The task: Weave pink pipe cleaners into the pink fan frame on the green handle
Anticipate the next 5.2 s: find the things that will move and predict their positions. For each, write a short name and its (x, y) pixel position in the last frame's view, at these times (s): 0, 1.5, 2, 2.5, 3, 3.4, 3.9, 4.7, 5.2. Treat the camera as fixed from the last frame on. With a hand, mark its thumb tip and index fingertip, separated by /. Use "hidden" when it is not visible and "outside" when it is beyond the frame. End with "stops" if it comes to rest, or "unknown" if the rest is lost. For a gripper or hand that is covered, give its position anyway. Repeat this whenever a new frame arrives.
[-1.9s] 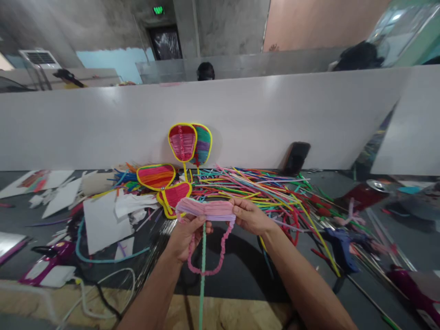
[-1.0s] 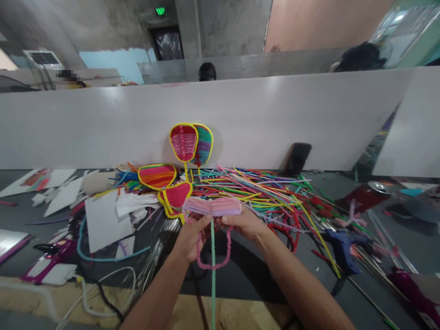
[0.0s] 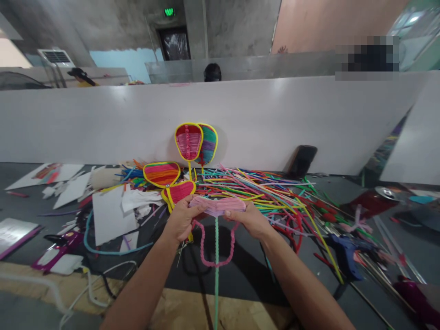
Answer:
pink fan frame with green handle: (217, 225) (223, 229) (223, 231) (223, 232) (225, 234) (224, 240) (223, 246) (225, 243) (223, 242)
lilac pipe cleaner: hidden hidden hidden hidden hidden hidden (288, 254) (253, 239) (251, 241)
left hand: (210, 204)/(207, 199) (215, 206)/(206, 198) (216, 206)/(204, 197) (208, 207)/(204, 202) (230, 283)/(238, 260) (238, 309)/(238, 277) (212, 247)/(217, 239) (211, 227)/(215, 227) (209, 230)/(213, 228)
right hand: (225, 212)/(221, 206) (231, 210)/(234, 213) (229, 209)/(232, 213) (238, 205)/(240, 216) (254, 207)/(250, 205) (258, 205)/(255, 204) (268, 244)/(264, 244) (240, 239)/(238, 238) (245, 239)/(242, 241)

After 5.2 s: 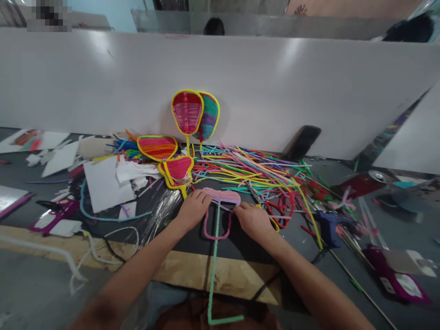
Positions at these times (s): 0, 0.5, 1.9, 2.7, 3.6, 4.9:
pink fan frame with green handle: (218, 214) (214, 212) (210, 215) (208, 215) (208, 213) (210, 216)
lilac pipe cleaner: (244, 214) (236, 212) (234, 209) (214, 205) (211, 201) (212, 200)
right hand: (239, 212)/(236, 213) (240, 213)/(235, 210) (250, 208)/(248, 207) (227, 201)/(225, 203) (220, 202)/(216, 202) (217, 203)/(213, 203)

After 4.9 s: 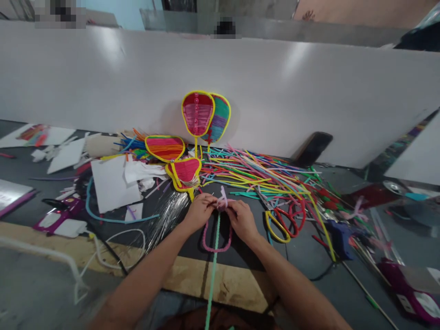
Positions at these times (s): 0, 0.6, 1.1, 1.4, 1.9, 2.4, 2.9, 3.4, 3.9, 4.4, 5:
pink fan frame with green handle: (219, 221) (218, 221) (218, 222) (218, 222) (220, 216) (221, 209) (225, 209) (225, 208) (220, 210) (222, 213) (227, 213)
lilac pipe cleaner: (221, 204) (221, 204) (220, 205) (220, 206) (223, 204) (222, 196) (227, 197) (225, 195) (222, 198) (223, 201) (227, 202)
left hand: (214, 204)/(220, 204) (214, 205)/(221, 205) (216, 208)/(219, 207) (218, 201)/(217, 208) (210, 195)/(210, 197) (207, 190)/(207, 194) (210, 190)/(207, 191) (209, 190)/(205, 191) (206, 190)/(202, 189) (203, 191)/(199, 190) (200, 189)/(199, 188)
right hand: (227, 208)/(222, 207) (226, 209)/(221, 208) (223, 207)/(218, 208) (227, 208)/(223, 209) (237, 209)/(235, 212) (246, 201)/(244, 206) (251, 199)/(252, 200) (251, 199)/(252, 196) (250, 201)/(246, 198) (249, 202)/(247, 200) (251, 200)/(250, 200)

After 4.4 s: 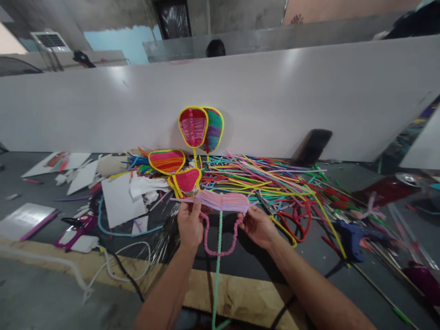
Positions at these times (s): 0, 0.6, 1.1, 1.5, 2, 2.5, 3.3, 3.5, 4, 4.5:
pink fan frame with green handle: (221, 221) (225, 221) (229, 224) (228, 228) (224, 223) (223, 222) (235, 222) (230, 224) stops
lilac pipe cleaner: (221, 209) (225, 210) (228, 213) (226, 217) (223, 212) (222, 212) (234, 213) (230, 214) stops
left hand: (200, 200)/(197, 199) (197, 199)/(198, 198) (199, 204)/(201, 202) (203, 207)/(206, 205) (201, 204)/(204, 199) (200, 203)/(204, 193) (231, 227)/(230, 209) (231, 218)/(230, 208) (229, 213)/(226, 214) (229, 214)/(227, 210)
right hand: (247, 207)/(246, 206) (249, 206)/(249, 206) (249, 206)/(249, 206) (248, 209)/(247, 207) (249, 205)/(245, 204) (254, 203)/(244, 206) (244, 207)/(241, 208) (240, 211)/(237, 206) (238, 212)/(236, 208) (238, 212)/(237, 213)

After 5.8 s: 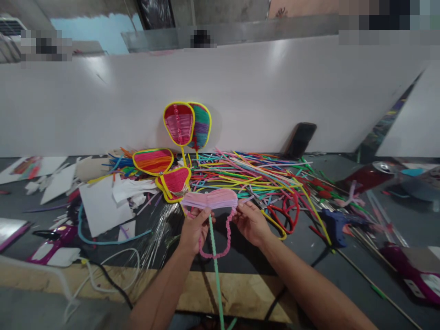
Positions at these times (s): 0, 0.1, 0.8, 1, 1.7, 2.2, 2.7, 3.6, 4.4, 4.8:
pink fan frame with green handle: (211, 221) (211, 222) (214, 222) (212, 220) (213, 221) (213, 220) (214, 221) (217, 227) (223, 227) (200, 214)
lilac pipe cleaner: (210, 207) (210, 208) (213, 210) (211, 207) (212, 209) (212, 208) (213, 209) (213, 213) (218, 215) (198, 203)
left hand: (211, 209)/(206, 206) (211, 209)/(207, 205) (214, 209)/(211, 204) (212, 208)/(209, 204) (214, 209)/(212, 206) (213, 208)/(212, 208) (214, 209)/(213, 208) (217, 215)/(217, 215) (210, 210)/(210, 205) (179, 200)/(180, 198)
right hand: (239, 203)/(239, 205) (239, 204)/(240, 205) (237, 205)/(235, 205) (236, 208)/(232, 203) (234, 209)/(230, 208) (234, 208)/(230, 205) (231, 214)/(227, 200) (218, 210)/(211, 197) (218, 211)/(212, 203) (214, 212)/(209, 207)

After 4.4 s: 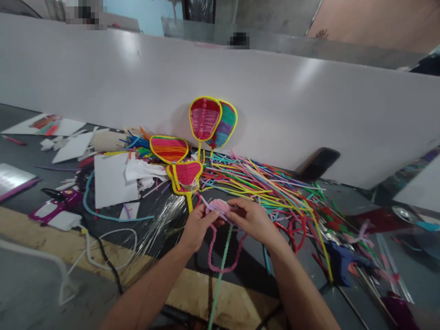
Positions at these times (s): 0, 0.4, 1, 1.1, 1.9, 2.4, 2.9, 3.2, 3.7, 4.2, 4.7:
pink fan frame with green handle: (230, 231) (211, 213) (241, 208) (248, 212) (249, 209) (246, 209) (249, 210) (248, 210) (247, 210) (228, 200) (249, 229)
lilac pipe cleaner: (227, 218) (211, 201) (244, 195) (252, 200) (250, 196) (247, 196) (251, 196) (249, 196) (249, 196) (231, 189) (247, 213)
left hand: (221, 211)/(220, 205) (194, 193)/(193, 191) (225, 185)/(224, 176) (232, 186)/(230, 178) (223, 176)/(219, 176) (223, 175)/(215, 171) (226, 178)/(228, 174) (227, 181)/(226, 178) (229, 180)/(225, 171) (211, 170)/(208, 161) (245, 200)/(244, 192)
right hand: (228, 213)/(223, 204) (228, 215)/(221, 208) (244, 203)/(240, 197) (252, 201)/(245, 199) (248, 195)/(243, 203) (248, 197)/(242, 204) (250, 195)/(244, 202) (248, 195)/(243, 201) (248, 195)/(243, 203) (242, 211)/(236, 197) (251, 220)/(249, 187)

